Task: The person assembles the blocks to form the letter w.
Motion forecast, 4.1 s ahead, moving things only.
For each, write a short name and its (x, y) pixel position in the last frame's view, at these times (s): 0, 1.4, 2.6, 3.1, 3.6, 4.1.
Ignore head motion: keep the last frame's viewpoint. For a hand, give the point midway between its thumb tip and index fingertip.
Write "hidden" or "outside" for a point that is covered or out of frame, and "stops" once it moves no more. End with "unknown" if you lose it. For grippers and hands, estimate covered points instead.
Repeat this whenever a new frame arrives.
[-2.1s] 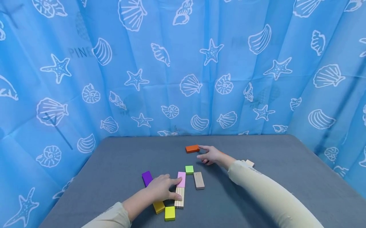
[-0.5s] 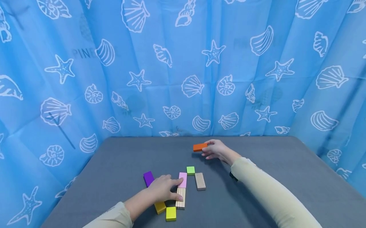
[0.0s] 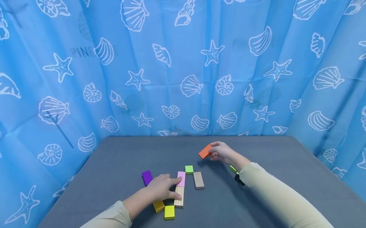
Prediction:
orange rectangular block: (205, 151) (207, 198) (203, 198) stops
left hand: (187, 189) (187, 189) (187, 190) (192, 186) (206, 185) (207, 187)
right hand: (212, 149) (208, 190) (208, 197) (212, 189) (234, 168) (235, 168)

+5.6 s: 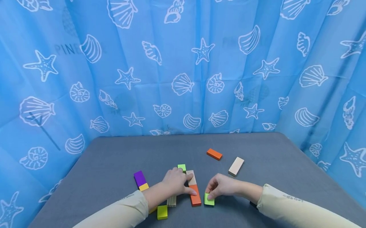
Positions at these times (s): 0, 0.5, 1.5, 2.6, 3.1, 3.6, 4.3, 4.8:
green square block: (209, 199) (208, 207) stops
long plain wooden block: (236, 166) (236, 166) (236, 166) (236, 166) (234, 166) (236, 167) (236, 168) (230, 172)
right hand: (211, 197) (211, 202) (209, 198) (223, 154) (237, 164) (240, 166) (235, 166) (230, 165)

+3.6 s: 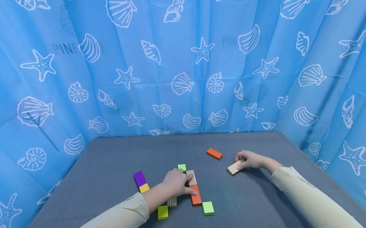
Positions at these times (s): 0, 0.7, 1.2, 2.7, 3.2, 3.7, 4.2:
long plain wooden block: (236, 167) (237, 168) (230, 172) (216, 189) stops
right hand: (240, 166) (235, 165) (230, 165) (218, 182) (218, 180) (224, 156) (223, 155)

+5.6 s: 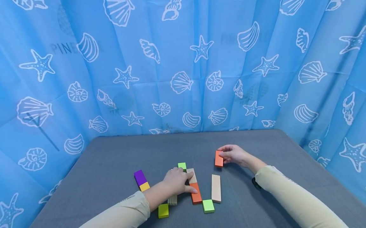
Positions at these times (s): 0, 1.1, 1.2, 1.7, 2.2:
orange rectangular block: (219, 159) (216, 165) stops
right hand: (222, 153) (219, 159) (219, 159) (220, 163) (219, 163)

